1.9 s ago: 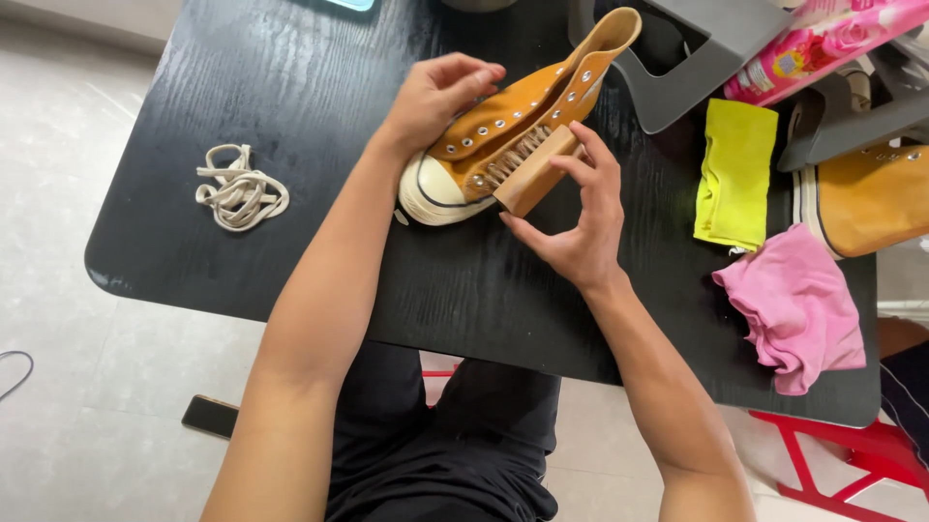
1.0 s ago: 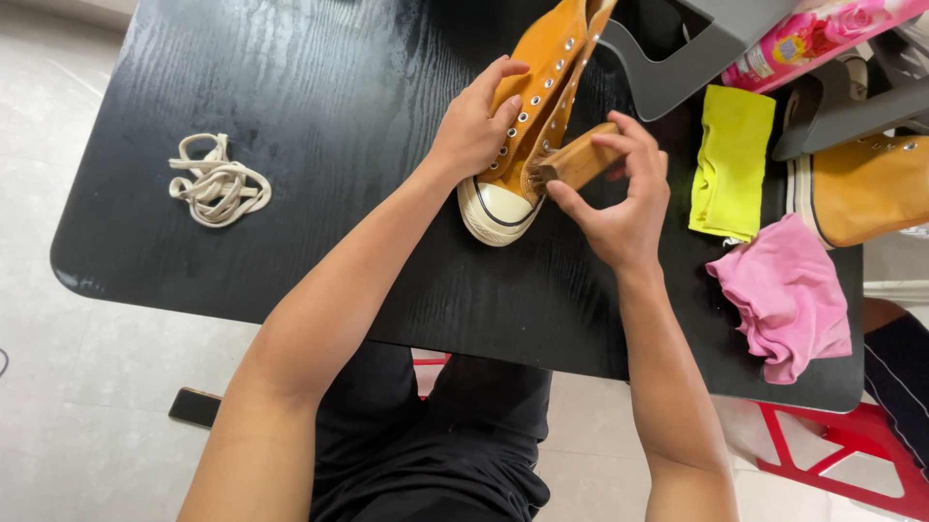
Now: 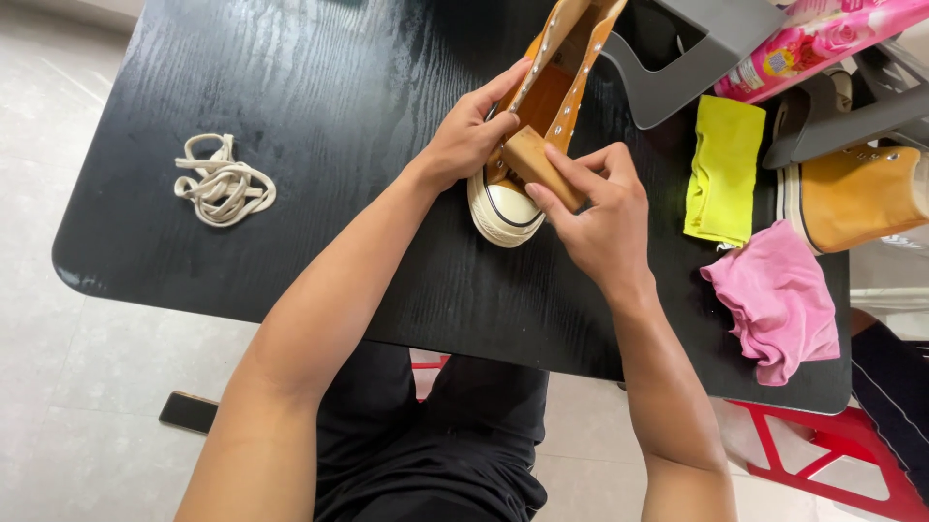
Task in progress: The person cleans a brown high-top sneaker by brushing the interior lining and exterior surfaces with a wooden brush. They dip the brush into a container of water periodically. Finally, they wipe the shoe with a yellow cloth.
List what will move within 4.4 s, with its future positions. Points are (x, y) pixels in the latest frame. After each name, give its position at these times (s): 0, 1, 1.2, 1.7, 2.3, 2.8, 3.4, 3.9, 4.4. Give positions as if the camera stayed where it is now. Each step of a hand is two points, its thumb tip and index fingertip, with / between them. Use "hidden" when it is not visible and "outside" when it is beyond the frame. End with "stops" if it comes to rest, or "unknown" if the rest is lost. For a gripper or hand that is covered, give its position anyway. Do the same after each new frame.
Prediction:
wooden bristle brush: (541, 167) (578, 139) (573, 137) (540, 152) (562, 178) (568, 187) (572, 120) (570, 130) (540, 164)
left hand: (515, 115)/(535, 62) (506, 124)/(551, 87) (510, 122)/(547, 81) (506, 122)/(542, 89) (507, 118)/(537, 94) (506, 120)/(536, 96) (504, 123)/(536, 91) (506, 120)/(527, 72) (510, 115)/(528, 77)
right hand: (535, 185)/(551, 144) (565, 158)/(576, 119) (559, 151)/(578, 112) (528, 167)/(543, 130) (562, 181)/(553, 146) (565, 184)/(557, 153) (568, 136)/(586, 91) (563, 144)/(566, 108) (530, 178)/(532, 147)

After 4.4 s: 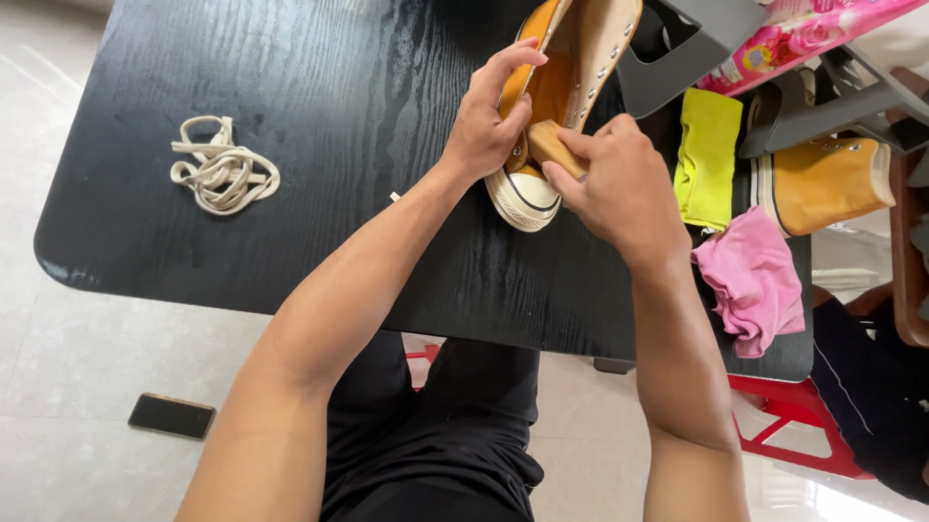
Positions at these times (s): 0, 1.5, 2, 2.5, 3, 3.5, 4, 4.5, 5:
mustard-brown high-top sneaker: (552, 99) (569, 122) (569, 122) (569, 122) (569, 122) (583, 110) (548, 134) (518, 128) (521, 127)
wooden bristle brush: (556, 151) (587, 106) (395, 41) (362, 47) (350, 46) stops
yellow cloth: (707, 158) (707, 158) (707, 158) (707, 158) (707, 158) (719, 161) (701, 170) (658, 175) (659, 194)
left hand: (522, 102)/(544, 64) (596, 143)/(603, 97) (409, 74)/(399, 16) (396, 105)/(380, 60) (397, 157)/(389, 151) (544, 206)/(576, 94) (449, 228)/(497, 106) (595, 147)/(600, 84) (584, 122)/(562, 128)
right hand: (547, 164)/(547, 134) (595, 150)/(601, 160) (667, 115)/(667, 126) (601, 143)/(607, 146) (574, 158)/(574, 154) (673, 142)/(731, 117) (702, 177)/(716, 159) (618, 180)/(663, 161) (662, 197)/(670, 199)

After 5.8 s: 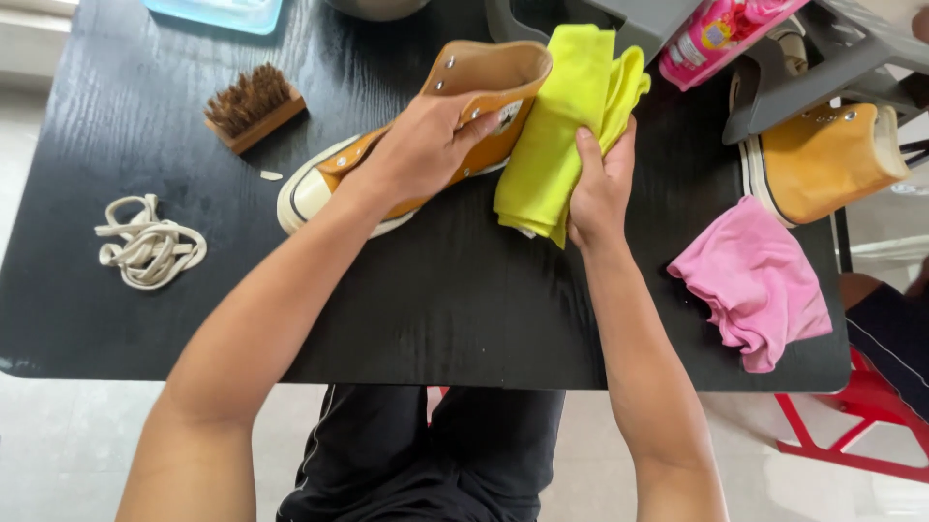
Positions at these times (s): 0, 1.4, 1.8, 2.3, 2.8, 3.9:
mustard-brown high-top sneaker: (433, 142) (419, 148) (415, 152) (421, 141) (415, 133) (412, 133)
yellow cloth: (566, 133) (556, 98) (528, 86) (510, 142) (515, 187) (490, 165)
left hand: (498, 109)/(509, 102) (472, 88)/(480, 125) (485, 99)/(474, 138) (472, 81)/(464, 123) (467, 73)/(440, 113) (460, 77)/(441, 119)
right hand: (587, 126)/(602, 100) (538, 140)/(541, 117) (519, 147)/(515, 116) (518, 186)/(506, 169) (519, 174)/(517, 179) (491, 177)/(484, 162)

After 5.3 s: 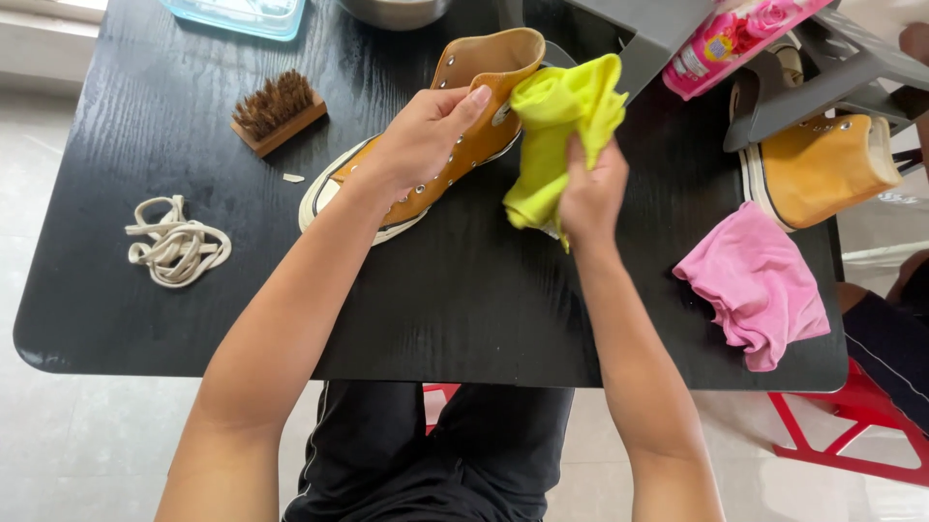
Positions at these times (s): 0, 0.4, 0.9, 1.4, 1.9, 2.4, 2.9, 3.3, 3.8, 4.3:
mustard-brown high-top sneaker: (436, 142) (430, 139) (420, 135) (429, 137) (431, 144) (427, 143) (425, 138) (421, 143) (420, 142) (413, 145)
yellow cloth: (559, 142) (590, 141) (489, 160) (588, 136) (527, 132) (545, 119) (465, 150) (552, 121) (457, 159) (557, 152)
left hand: (485, 89)/(455, 124) (472, 77)/(468, 119) (462, 68)/(471, 110) (469, 79)/(490, 112) (478, 86)/(474, 126) (478, 88)/(490, 118) (445, 53)/(482, 41) (446, 49)/(476, 101) (445, 69)/(474, 74) (413, 184)/(405, 139)
right hand: (569, 134)/(571, 118) (610, 128)/(603, 122) (478, 193)/(474, 185) (596, 127)/(600, 107) (527, 168)/(508, 142) (538, 136)/(544, 100) (498, 200)/(462, 151) (550, 132)/(557, 100) (494, 216)/(456, 151) (570, 148)/(580, 120)

